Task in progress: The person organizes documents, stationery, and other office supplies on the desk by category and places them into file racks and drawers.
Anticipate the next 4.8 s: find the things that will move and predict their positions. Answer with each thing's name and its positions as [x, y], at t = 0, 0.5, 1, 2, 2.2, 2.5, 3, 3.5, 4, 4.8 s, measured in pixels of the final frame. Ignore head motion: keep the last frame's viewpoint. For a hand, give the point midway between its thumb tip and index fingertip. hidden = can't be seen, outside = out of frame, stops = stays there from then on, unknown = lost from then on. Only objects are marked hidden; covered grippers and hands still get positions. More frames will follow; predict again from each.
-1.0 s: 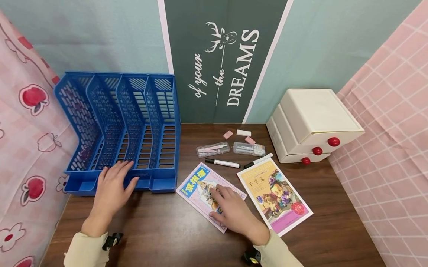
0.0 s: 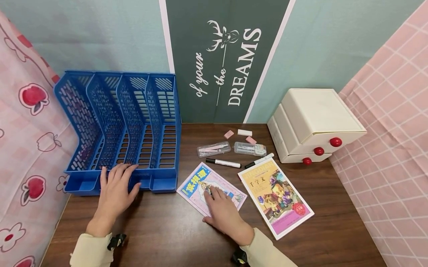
thin pink book: [211, 196] [212, 195] [213, 192] [217, 183] [214, 179] [212, 169] [208, 163] [207, 157] [210, 161] [208, 148]
left hand: [139, 177] [139, 176] [139, 173] [136, 168] stops
right hand: [207, 208] [205, 205] [209, 201] [218, 187] [220, 185] [224, 180] [224, 174] [226, 166] [228, 162] [222, 147]

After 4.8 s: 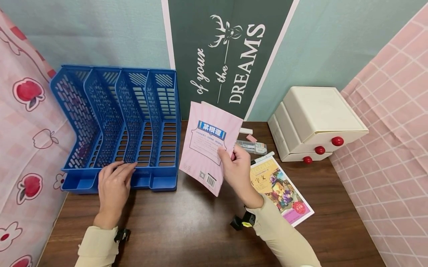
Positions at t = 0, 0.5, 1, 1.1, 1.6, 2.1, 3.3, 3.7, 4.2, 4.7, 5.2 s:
thin pink book: [209, 147] [195, 127] [179, 118] [177, 118] [168, 115] [167, 116] [164, 120] [164, 119] [162, 119] [161, 114] [167, 110]
right hand: [223, 146] [206, 129] [189, 122] [187, 124] [176, 122] [174, 124] [170, 133] [165, 130] [167, 131] [167, 128] [173, 127]

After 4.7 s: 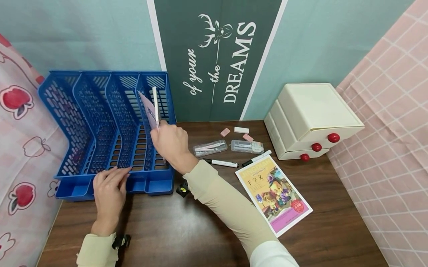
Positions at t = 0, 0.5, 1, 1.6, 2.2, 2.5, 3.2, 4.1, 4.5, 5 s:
thin pink book: [154, 116] [159, 113] [163, 116] [162, 117] [162, 120] [161, 120] [164, 117] [166, 115] [162, 115] [161, 117]
right hand: [161, 131] [166, 130] [169, 133] [170, 135] [170, 142] [168, 143] [169, 138] [170, 136] [167, 136] [167, 139]

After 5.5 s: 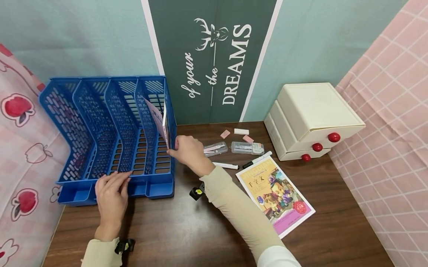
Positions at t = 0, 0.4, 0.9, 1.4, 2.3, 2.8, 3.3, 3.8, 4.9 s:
right hand: [174, 152] [192, 152] [221, 169] [245, 184] [259, 197] [259, 198] [261, 192] [262, 187] [271, 185]

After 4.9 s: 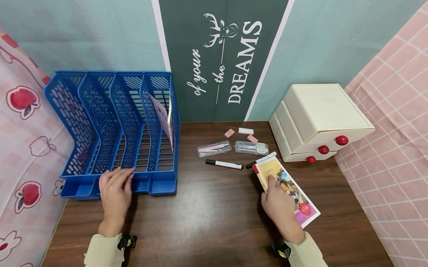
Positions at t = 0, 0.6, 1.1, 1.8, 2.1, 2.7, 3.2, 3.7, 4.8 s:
thick yellow book: [286, 193] [288, 186] [290, 175] [292, 173] [291, 169] [281, 156] [260, 145] [234, 139] [175, 139]
right hand: [275, 186] [286, 181] [300, 173] [305, 170] [304, 166] [295, 161] [273, 152] [247, 147] [186, 143]

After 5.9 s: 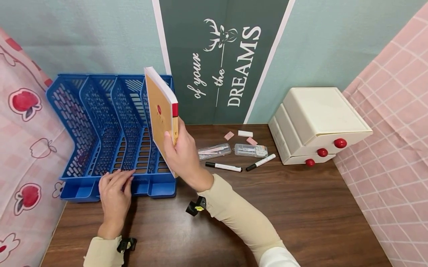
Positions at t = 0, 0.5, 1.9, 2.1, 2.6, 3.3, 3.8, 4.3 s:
thick yellow book: [163, 119] [166, 113] [151, 114] [151, 116] [153, 114] [154, 120] stops
right hand: [169, 122] [171, 120] [156, 125] [155, 126] [155, 120] [157, 125] stops

